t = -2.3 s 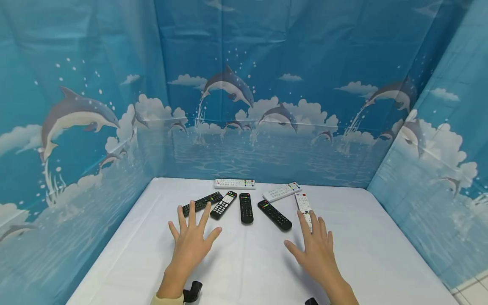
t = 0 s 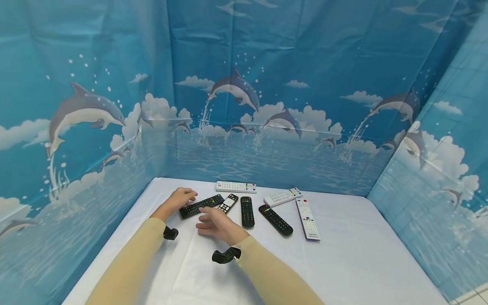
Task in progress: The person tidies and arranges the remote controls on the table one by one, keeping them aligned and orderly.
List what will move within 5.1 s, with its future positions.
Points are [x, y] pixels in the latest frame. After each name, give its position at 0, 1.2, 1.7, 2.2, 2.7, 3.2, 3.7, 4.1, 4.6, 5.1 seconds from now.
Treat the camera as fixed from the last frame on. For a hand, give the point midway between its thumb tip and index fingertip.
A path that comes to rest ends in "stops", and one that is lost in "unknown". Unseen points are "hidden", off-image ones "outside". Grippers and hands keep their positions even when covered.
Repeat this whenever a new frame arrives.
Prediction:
long black remote control: [201, 206] [201, 210] [203, 207] [195, 212] [186, 223] [182, 234] [181, 239] stops
left hand: [203, 194] [203, 208] [204, 206] [196, 211] [187, 220] [182, 229] [182, 229] [183, 229] [183, 230] [184, 220]
right hand: [209, 210] [212, 212] [216, 207] [209, 210] [203, 219] [199, 229] [196, 239] [194, 239] [195, 239] [203, 229]

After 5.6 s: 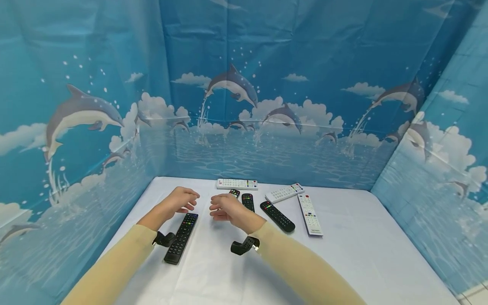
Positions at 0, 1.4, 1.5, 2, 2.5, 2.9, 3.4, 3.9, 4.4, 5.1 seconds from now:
black remote with white buttons: [234, 194] [226, 204] [226, 205] [224, 206] [225, 204] [224, 202] [218, 203] [212, 213] [205, 223] [200, 233]
left hand: [205, 197] [228, 193] [228, 194] [228, 198] [229, 199] [228, 198] [221, 196] [214, 204] [210, 214] [205, 220]
right hand: [219, 200] [242, 195] [243, 196] [240, 198] [239, 199] [238, 196] [234, 197] [228, 206] [223, 216] [218, 224]

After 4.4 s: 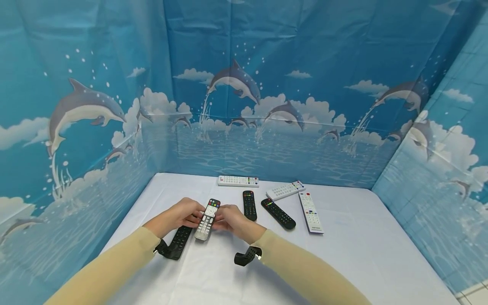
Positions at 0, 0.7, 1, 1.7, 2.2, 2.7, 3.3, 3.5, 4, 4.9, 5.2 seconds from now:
black remote with white buttons: [207, 219] [202, 230] [201, 234] [202, 234] [202, 235] [203, 236] [206, 240] stops
left hand: [211, 210] [207, 217] [205, 218] [204, 219] [204, 220] [203, 220] [230, 197] [239, 191] [247, 188] [249, 197] [251, 198]
right hand: [224, 212] [219, 221] [217, 226] [216, 230] [216, 230] [219, 228] [239, 197] [248, 189] [264, 189] [265, 198] [263, 199]

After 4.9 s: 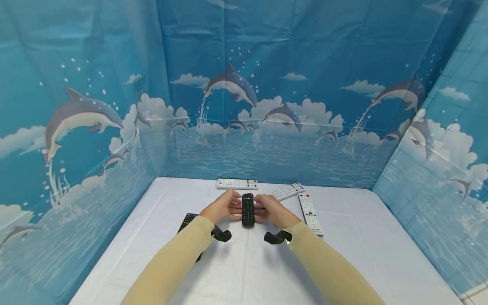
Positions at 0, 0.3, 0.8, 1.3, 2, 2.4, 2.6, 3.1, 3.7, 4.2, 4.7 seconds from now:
rounded black remote control: [248, 210] [248, 210] [249, 209] [247, 208] [241, 212] [234, 217] [229, 221] [223, 234] [220, 244] stops
left hand: [248, 200] [250, 201] [251, 201] [248, 200] [240, 203] [235, 205] [231, 209] [227, 219] [224, 227] stops
right hand: [263, 200] [261, 202] [258, 201] [256, 200] [250, 205] [246, 210] [242, 215] [237, 228] [235, 238] stops

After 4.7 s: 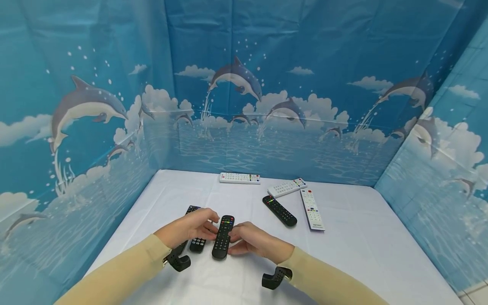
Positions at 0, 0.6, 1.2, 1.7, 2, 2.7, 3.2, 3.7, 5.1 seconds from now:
rounded black remote control: [223, 236] [224, 237] [223, 248] stops
rounded black remote control: [280, 211] [280, 211] [280, 211] [280, 211] [280, 211] [282, 212] [279, 216] [276, 215] [261, 216]
left hand: [225, 220] [225, 221] [237, 204] [263, 194] [272, 198] [278, 207] [276, 210] [277, 212] [262, 211]
right hand: [236, 234] [237, 234] [251, 218] [275, 193] [286, 190] [293, 205] [290, 211] [289, 212] [276, 210]

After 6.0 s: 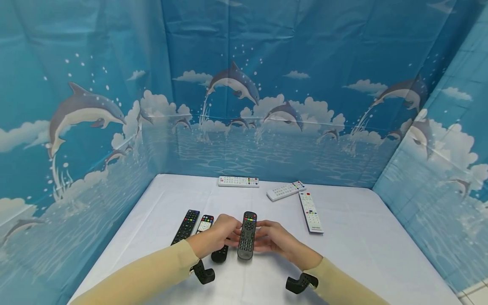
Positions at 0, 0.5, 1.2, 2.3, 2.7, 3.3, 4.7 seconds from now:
left hand: [248, 225] [248, 230] [247, 229] [243, 222] [233, 194] [222, 175] [220, 186]
right hand: [264, 228] [263, 232] [264, 236] [263, 231] [266, 201] [272, 176] [268, 183]

